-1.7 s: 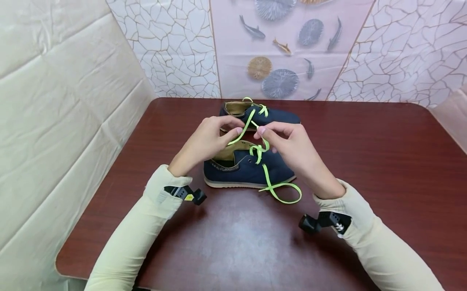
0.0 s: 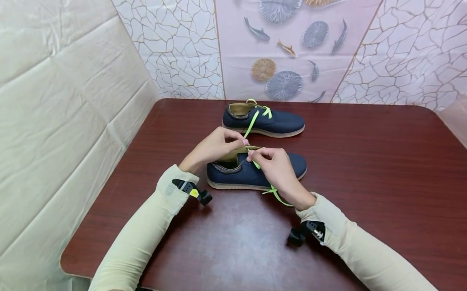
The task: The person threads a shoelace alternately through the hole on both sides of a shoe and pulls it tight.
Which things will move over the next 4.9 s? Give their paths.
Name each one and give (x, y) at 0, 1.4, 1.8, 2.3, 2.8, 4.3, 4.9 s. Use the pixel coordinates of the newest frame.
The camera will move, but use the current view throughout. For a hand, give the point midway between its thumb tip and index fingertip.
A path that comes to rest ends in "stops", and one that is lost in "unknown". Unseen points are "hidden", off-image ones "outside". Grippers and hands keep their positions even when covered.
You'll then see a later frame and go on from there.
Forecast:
neon green shoelace: (258, 165) (254, 155) (253, 156) (257, 159) (263, 159) (277, 165) (285, 164)
left hand: (252, 145) (241, 115) (239, 108) (238, 107) (242, 119) (273, 153) (288, 173)
right hand: (253, 156) (258, 151) (262, 147) (263, 145) (269, 140) (291, 169) (291, 162)

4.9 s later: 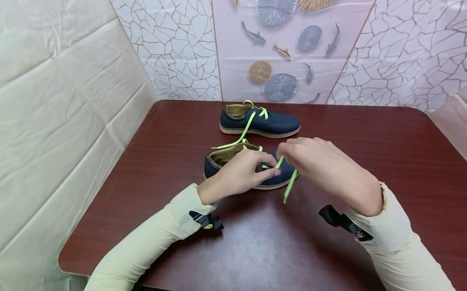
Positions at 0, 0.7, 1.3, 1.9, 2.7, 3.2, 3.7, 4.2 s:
neon green shoelace: (279, 163) (258, 148) (260, 147) (265, 164) (265, 160) stops
left hand: (283, 171) (267, 135) (268, 132) (261, 142) (256, 145) stops
right hand: (285, 161) (283, 135) (276, 129) (265, 137) (256, 141) (256, 142) (257, 142) (258, 147)

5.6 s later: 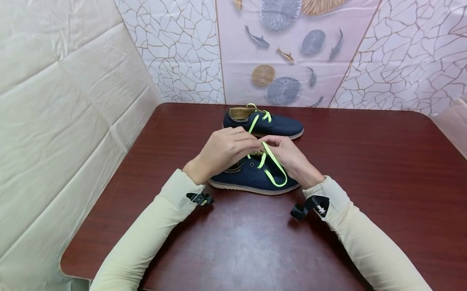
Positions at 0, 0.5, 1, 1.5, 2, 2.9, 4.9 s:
neon green shoelace: (268, 159) (263, 157) (263, 155) (260, 152) (258, 152) (262, 154) (258, 148)
left hand: (264, 148) (261, 138) (253, 129) (248, 122) (237, 112) (264, 142) (252, 166)
right hand: (259, 145) (260, 143) (260, 142) (259, 145) (266, 139) (261, 130) (257, 149)

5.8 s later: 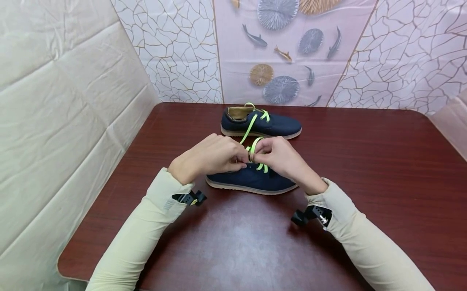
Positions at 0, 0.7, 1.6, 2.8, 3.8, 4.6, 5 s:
neon green shoelace: (253, 152) (252, 154) (263, 162) (255, 157) (249, 157) (249, 158) (250, 166)
left hand: (248, 166) (249, 166) (257, 164) (250, 160) (243, 155) (233, 134) (221, 170)
right hand: (256, 157) (257, 161) (256, 152) (261, 155) (256, 148) (259, 156) (269, 155)

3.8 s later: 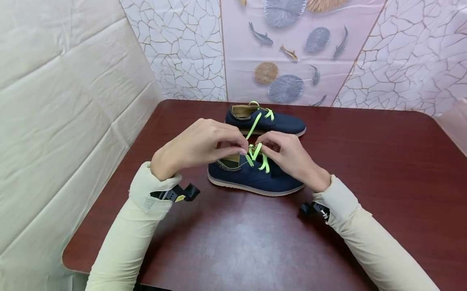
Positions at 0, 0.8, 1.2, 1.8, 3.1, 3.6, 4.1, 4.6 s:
navy blue shoe: (255, 175) (258, 175) (259, 175) (258, 176) (259, 175) (260, 176) (265, 175) (271, 160)
neon green shoelace: (255, 156) (259, 157) (259, 165) (270, 165) stops
left hand: (249, 154) (239, 132) (226, 168) (222, 163) (223, 169) (221, 156) (222, 154) (231, 140)
right hand: (261, 147) (264, 155) (274, 154) (289, 174) (310, 170) (311, 173) (312, 171) (316, 157)

